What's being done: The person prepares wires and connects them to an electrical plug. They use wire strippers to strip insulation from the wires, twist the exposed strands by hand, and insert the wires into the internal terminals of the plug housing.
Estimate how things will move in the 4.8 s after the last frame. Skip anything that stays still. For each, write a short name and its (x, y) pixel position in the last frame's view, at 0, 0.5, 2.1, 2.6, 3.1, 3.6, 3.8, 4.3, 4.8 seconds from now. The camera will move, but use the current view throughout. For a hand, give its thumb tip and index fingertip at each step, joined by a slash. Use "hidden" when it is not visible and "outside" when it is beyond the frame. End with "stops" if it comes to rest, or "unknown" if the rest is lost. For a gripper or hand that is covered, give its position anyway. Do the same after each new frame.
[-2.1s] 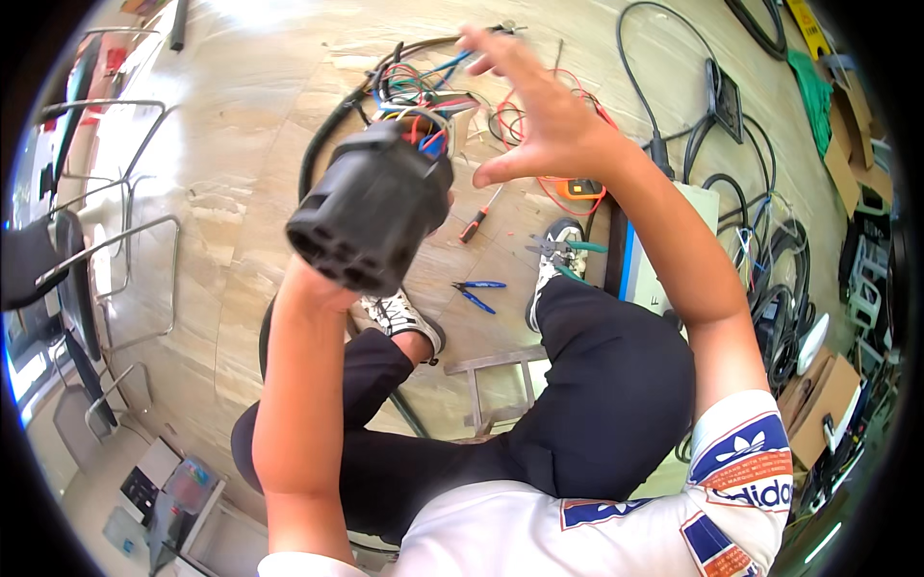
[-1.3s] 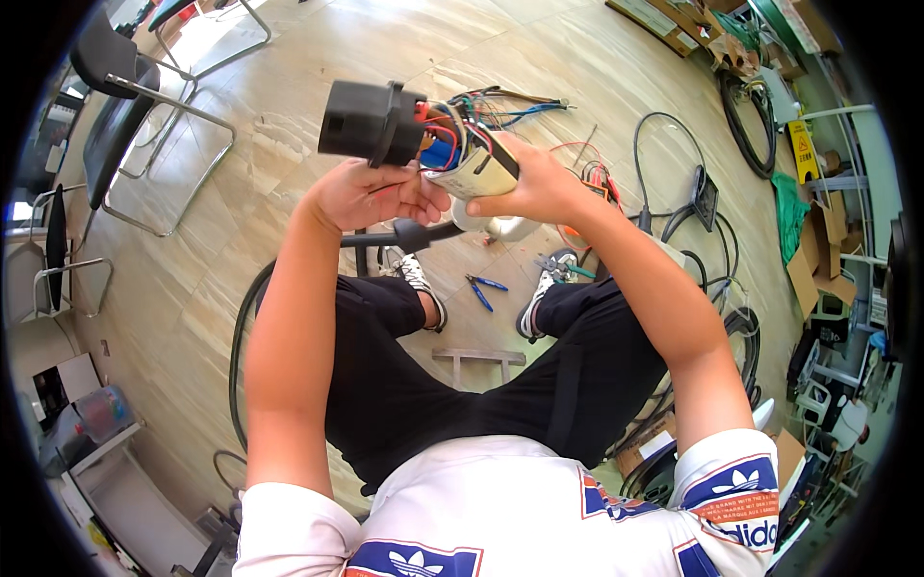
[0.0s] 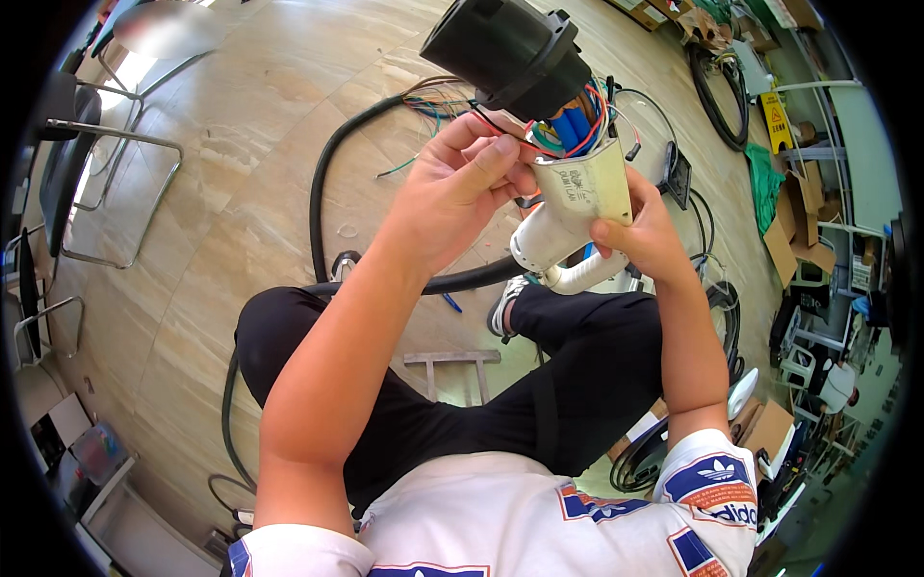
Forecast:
white and black charging plug with cable: (566, 151) (581, 162) (569, 170) (568, 166) (565, 170) (556, 174) (560, 174) stops
thin red and black plug wires: (502, 131) (519, 143) (503, 143) (505, 145) (502, 152) (512, 162) (494, 153) (505, 174) (496, 163)
left hand: (499, 142)/(515, 128) (519, 154)/(528, 140) (517, 152)/(528, 145) (517, 148)/(526, 145) (516, 160)/(519, 150) (509, 158)/(513, 146) (510, 160)/(509, 149) (498, 176)/(504, 165) (512, 167)/(511, 159)
right hand: (589, 228)/(578, 171) (600, 235)/(588, 185) (593, 242)/(589, 192) (588, 238)/(584, 190) (586, 246)/(580, 187) (579, 250)/(576, 188) (582, 250)/(578, 189) (585, 242)/(583, 191) (586, 244)/(582, 190)

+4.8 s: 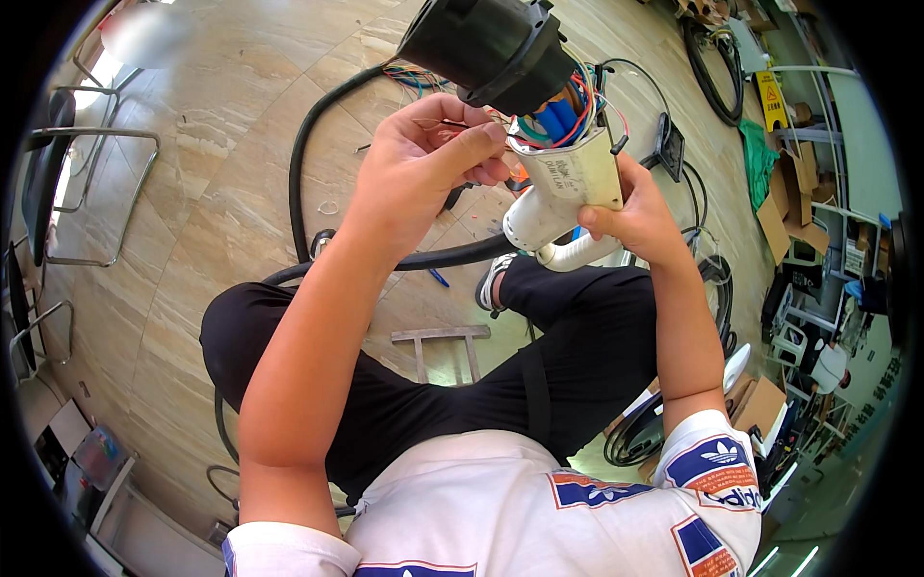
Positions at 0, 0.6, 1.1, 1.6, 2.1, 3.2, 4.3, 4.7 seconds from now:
white and black charging plug with cable: (556, 138) (556, 137) (557, 139) (558, 139) (554, 130) (551, 138) (508, 417) (526, 122)
thin red and black plug wires: (476, 130) (489, 133) (480, 125) (490, 128) (493, 129) (487, 118) (452, 128) (443, 131)
left hand: (495, 133)/(494, 125) (469, 134)/(484, 125) (467, 132)/(474, 114) (465, 127)/(476, 117) (474, 128)/(480, 124) (455, 103)/(475, 106) (340, 239)/(364, 210) (428, 136)/(433, 133)
right hand: (579, 218)/(574, 159) (578, 215)/(571, 157) (581, 217)/(575, 162) (580, 216)/(573, 156) (581, 205)/(569, 152) (573, 211)/(562, 156) (466, 352)/(492, 264) (520, 173)/(519, 140)

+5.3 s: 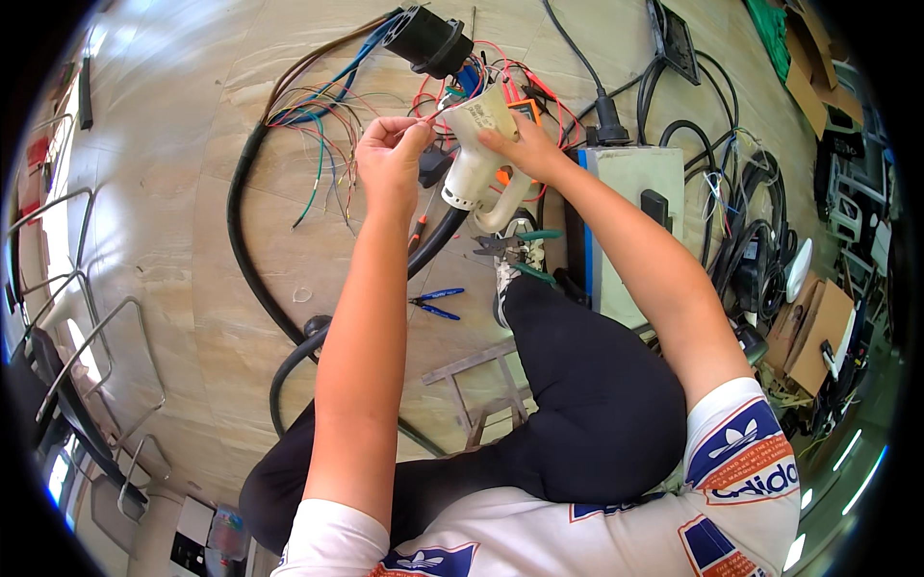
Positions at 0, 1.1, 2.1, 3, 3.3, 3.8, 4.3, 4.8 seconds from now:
white and black charging plug with cable: (469, 104) (515, 134) stops
green-handled wire strippers: (511, 248) (513, 251) (560, 299) (539, 175) (532, 170) (527, 167) (521, 172) (516, 172)
thin red and black plug wires: (430, 117) (471, 129) (478, 123) (475, 124) (473, 129) (463, 133) stops
left hand: (424, 125)/(415, 121) (466, 132)/(463, 131) (472, 120)/(467, 122) (470, 124)/(466, 124) (464, 128)/(464, 124) (454, 129)/(453, 133) stops
right hand: (478, 139)/(491, 121) (517, 268)/(523, 230) (571, 315)/(539, 314) (529, 198)/(505, 192) (517, 180)/(510, 202) (511, 177)/(504, 202) (510, 184)/(484, 190) (503, 186)/(495, 207)

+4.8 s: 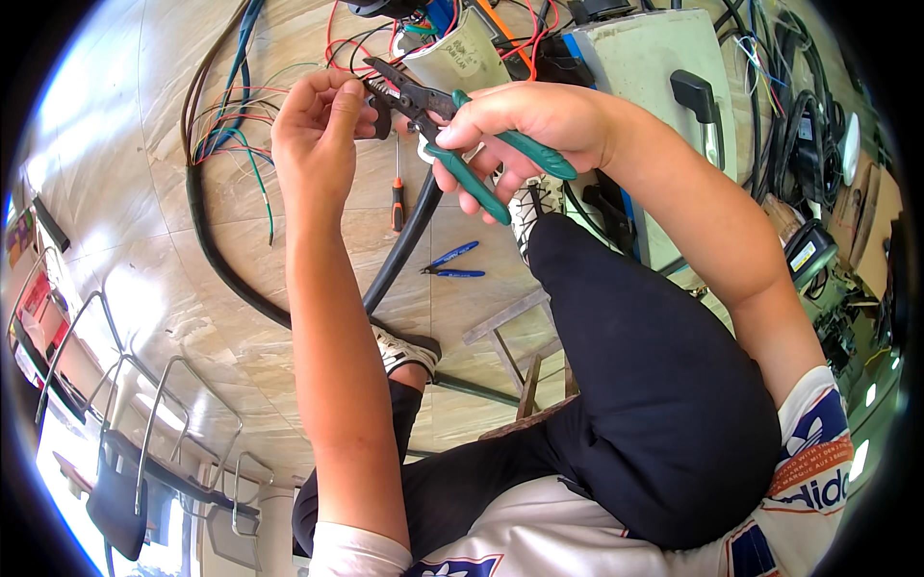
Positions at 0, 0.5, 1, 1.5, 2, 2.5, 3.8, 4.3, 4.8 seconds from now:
thin red and black plug wires: (372, 74) (375, 76) (371, 71) (382, 66) (387, 66) stops
left hand: (355, 82)/(357, 80) (357, 85)/(361, 82) (360, 80)/(363, 79) (362, 79)/(364, 79) (366, 81)/(370, 81) (363, 81)/(367, 81) (365, 77)/(369, 79) (363, 77)/(372, 86) (365, 77)/(379, 89)
right hand: (442, 140)/(448, 168) (447, 137)/(460, 169) (429, 133)/(438, 161) (430, 146)/(444, 152) (441, 149)/(442, 146) (439, 155)/(411, 127) (441, 159)/(406, 116) (435, 158)/(402, 121) (436, 163)/(399, 128)

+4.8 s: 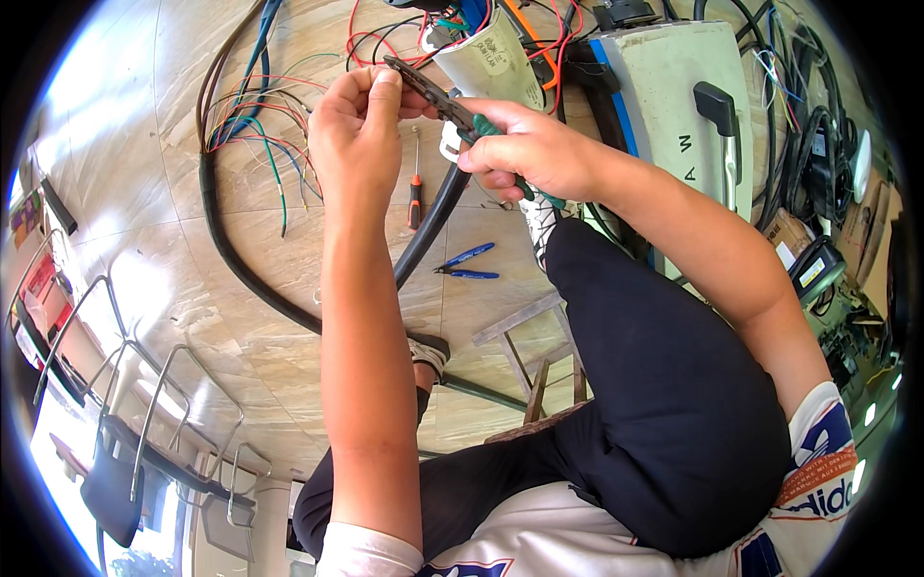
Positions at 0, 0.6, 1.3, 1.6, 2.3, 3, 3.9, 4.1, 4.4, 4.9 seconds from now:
left hand: (393, 70)/(406, 83) (395, 71)/(407, 83) (392, 72)/(402, 82) (396, 72)/(403, 81) (394, 77)/(397, 78) (398, 75)/(397, 76) (392, 71)/(393, 77) (394, 74)/(396, 79) (389, 80)/(394, 84) (376, 86)/(383, 86)
right hand: (463, 161)/(425, 124) (463, 160)/(432, 123) (459, 157)/(429, 124) (460, 158)/(427, 127) (462, 162)/(429, 127) (461, 160)/(432, 122) (463, 149)/(437, 109) (453, 151)/(430, 105) (454, 154)/(427, 114) (455, 153)/(427, 115)

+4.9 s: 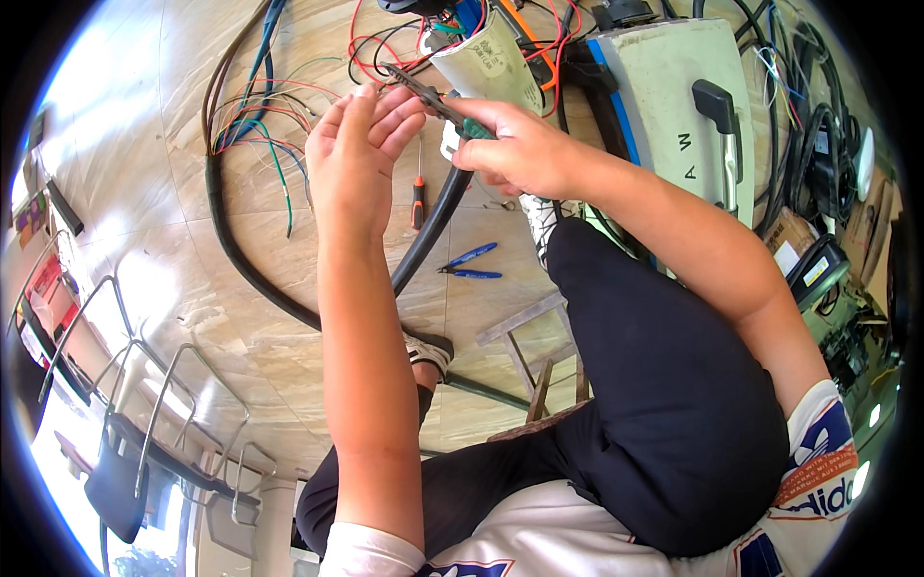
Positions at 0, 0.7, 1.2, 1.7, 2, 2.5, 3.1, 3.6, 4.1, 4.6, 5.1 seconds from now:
left hand: (375, 90)/(382, 90) (342, 160)/(337, 165) (388, 86)/(381, 68) (389, 77)/(396, 90) (384, 91)/(364, 79) (390, 84)/(385, 84) (385, 95)/(362, 71) (386, 82)/(385, 88) (386, 92)/(365, 74) (385, 88)/(380, 91) (383, 87)/(363, 82)
right hand: (454, 155)/(426, 118) (460, 161)/(428, 117) (457, 158)/(425, 122) (456, 146)/(436, 83) (457, 153)/(435, 104) (459, 155)/(433, 108) (460, 157)/(431, 110) (458, 152)/(435, 98) (458, 154)/(431, 105) (462, 153)/(432, 109) (461, 151)/(433, 99)

